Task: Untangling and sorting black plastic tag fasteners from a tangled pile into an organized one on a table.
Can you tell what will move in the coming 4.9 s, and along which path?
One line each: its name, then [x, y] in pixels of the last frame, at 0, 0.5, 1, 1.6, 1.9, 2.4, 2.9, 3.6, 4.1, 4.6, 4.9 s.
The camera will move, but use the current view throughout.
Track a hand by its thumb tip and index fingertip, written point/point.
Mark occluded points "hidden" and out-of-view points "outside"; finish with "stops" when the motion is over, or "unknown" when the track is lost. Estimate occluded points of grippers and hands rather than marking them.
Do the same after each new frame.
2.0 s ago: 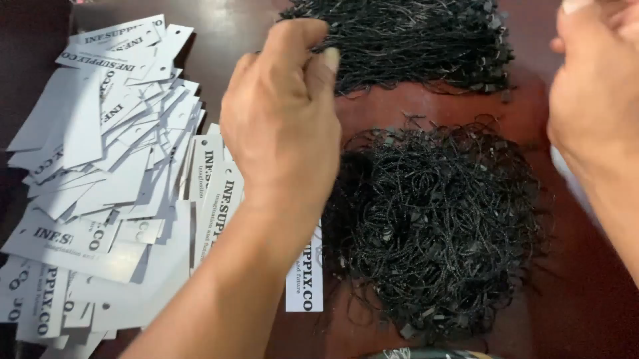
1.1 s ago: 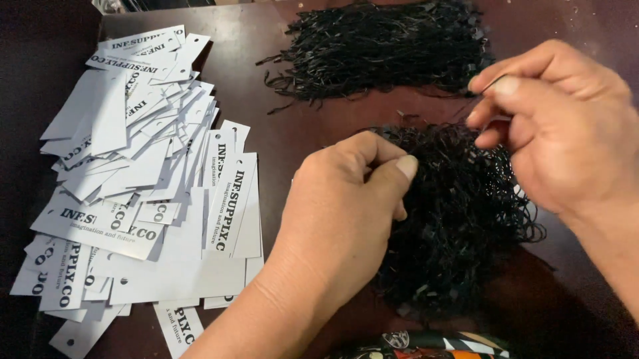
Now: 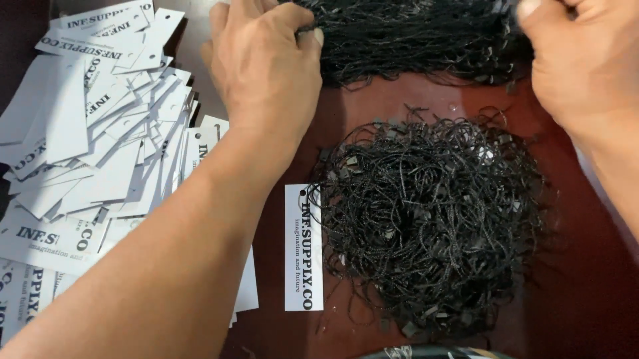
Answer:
black string tag fastener: hidden hidden [504, 184] [518, 118] [518, 118] [467, 70] [414, 27] hidden hidden hidden hidden
black string tag fastener: hidden hidden hidden hidden hidden hidden hidden hidden hidden [506, 160] [528, 135]
left hand: [314, 32]/[310, 22] [399, 171]/[393, 126] [529, 236]/[479, 129] [519, 153]/[516, 161] [537, 172]/[498, 186] [345, 95]/[359, 125] [289, 37]/[302, 48] [416, 147]/[407, 126] [412, 174]/[407, 163] [508, 203]/[501, 84] [502, 170]/[476, 214]
right hand: outside/[571, 42] [530, 147]/[524, 134] [511, 184]/[503, 178] [507, 72]/[526, 60] [544, 87]/[554, 69] [581, 44]/[593, 20] [517, 20]/[531, 19] [505, 187]/[502, 172] [487, 160]/[486, 156] [503, 152]/[519, 148] [559, 86]/[567, 97]

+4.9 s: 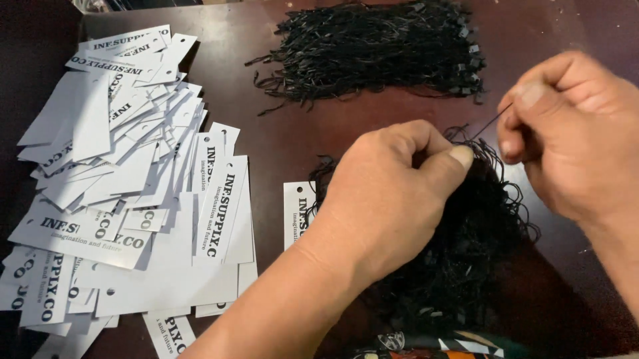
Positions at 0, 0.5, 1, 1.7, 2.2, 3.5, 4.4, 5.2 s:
black string tag fastener: [487, 126] [430, 102] [408, 68] [388, 56] hidden hidden hidden hidden
black string tag fastener: hidden hidden hidden hidden hidden [476, 152] [447, 125] [405, 77]
left hand: [463, 151]/[443, 188] [329, 115]/[340, 133] [300, 75]/[308, 84] [298, 67]/[294, 80] [324, 100]/[328, 90] [482, 161]/[488, 139] [417, 130]/[429, 135] [297, 85]/[303, 100]
right hand: [514, 88]/[521, 97] [529, 79]/[538, 80] [517, 52]/[525, 49] [474, 43]/[477, 45] [461, 171]/[449, 164] [479, 142]/[481, 133] [477, 113]/[473, 119] [502, 60]/[511, 58]

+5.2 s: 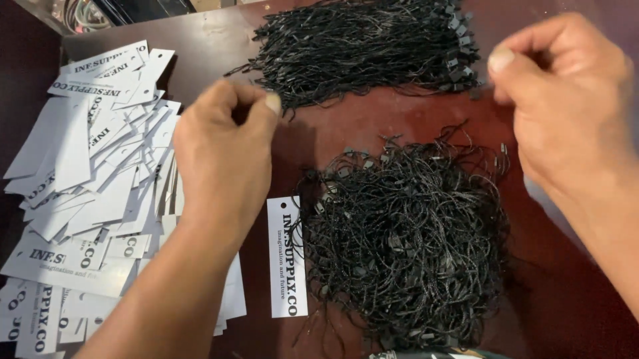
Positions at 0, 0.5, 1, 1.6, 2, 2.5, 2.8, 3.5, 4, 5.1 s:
black string tag fastener: [385, 82] [375, 65] hidden hidden hidden hidden hidden hidden hidden hidden
black string tag fastener: hidden hidden hidden hidden hidden [461, 148] [459, 154] [449, 175] [443, 166] [477, 172]
left hand: [268, 100]/[276, 115] [267, 83]/[275, 90] [284, 112]/[287, 107] [331, 161]/[324, 174] [327, 160]/[326, 171] [326, 161]/[324, 168] [342, 156]/[332, 159] [438, 190]/[445, 180] [391, 177]/[396, 180] [468, 216]/[459, 231]
right hand: [495, 53]/[504, 51] [471, 38]/[479, 31] [456, 101]/[453, 94] [448, 178]/[419, 160] [455, 176]/[466, 144] [477, 143]/[476, 148] [488, 146]/[469, 141] [457, 164]/[456, 167] [490, 161]/[481, 134] [501, 116]/[489, 120]

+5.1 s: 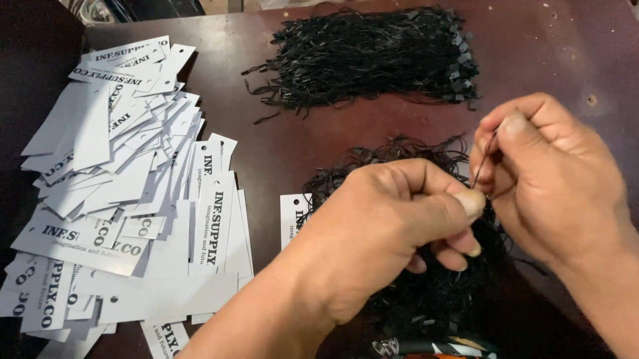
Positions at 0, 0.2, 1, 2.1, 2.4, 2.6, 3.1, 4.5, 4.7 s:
black string tag fastener: [481, 168] [457, 153] [393, 67] [390, 74] [393, 72] hidden hidden hidden hidden
left hand: [477, 201]/[467, 215] [418, 182]/[434, 194] [281, 67]/[279, 82] [296, 86]/[292, 94] [293, 84]/[292, 89] [275, 84]/[278, 73] [341, 180]/[349, 152] [373, 170]/[374, 159] [330, 179]/[341, 162]
right hand: [502, 122]/[491, 125] [492, 128]/[484, 131] [503, 58]/[513, 60] [484, 63]/[484, 65] [491, 58]/[488, 54] [520, 81]/[511, 68] [470, 188]/[462, 176] [416, 147]/[415, 157] [423, 160]/[426, 147]

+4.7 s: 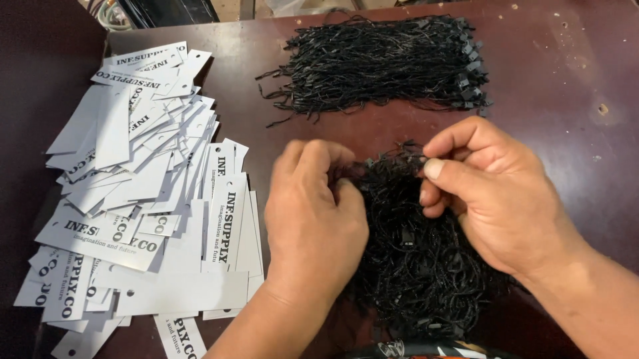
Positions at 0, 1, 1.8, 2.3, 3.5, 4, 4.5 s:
black string tag fastener: [409, 168] [420, 184] [423, 188] [421, 186] [472, 148] [460, 156] [453, 127]
left hand: [336, 184]/[347, 167] [414, 192]/[404, 202] [406, 195]/[406, 193] [404, 195]/[419, 178] [437, 205]/[392, 110] [414, 178]/[348, 97] [346, 149]/[347, 174]
right hand: [427, 167]/[430, 154] [431, 184]/[416, 178] [436, 178]/[431, 199] [420, 197]/[405, 186] [510, 132]/[525, 112] [494, 141]/[501, 133] [552, 108]/[564, 97]

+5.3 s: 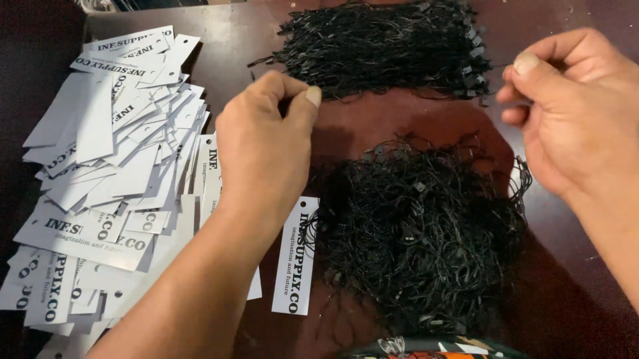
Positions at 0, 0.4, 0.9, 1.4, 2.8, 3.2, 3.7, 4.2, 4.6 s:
black string tag fastener: [415, 82] [403, 52] [398, 54] hidden hidden hidden hidden hidden hidden
black string tag fastener: hidden hidden hidden hidden hidden hidden [330, 175] [393, 168] [422, 168]
left hand: [309, 91]/[311, 113] [303, 59]/[303, 70] [305, 60]/[300, 61] [354, 170]/[348, 184] [314, 200]/[299, 205] [324, 222]/[317, 210] [326, 182]/[320, 195] [385, 174]/[401, 146] [418, 184]/[420, 175]
right hand: [517, 64]/[532, 57] [493, 39]/[502, 38] [484, 41]/[490, 43] [411, 169]/[407, 158] [456, 146]/[458, 135] [471, 136]/[470, 126] [471, 141]/[470, 127] [403, 188]/[407, 182] [419, 163]/[423, 168]

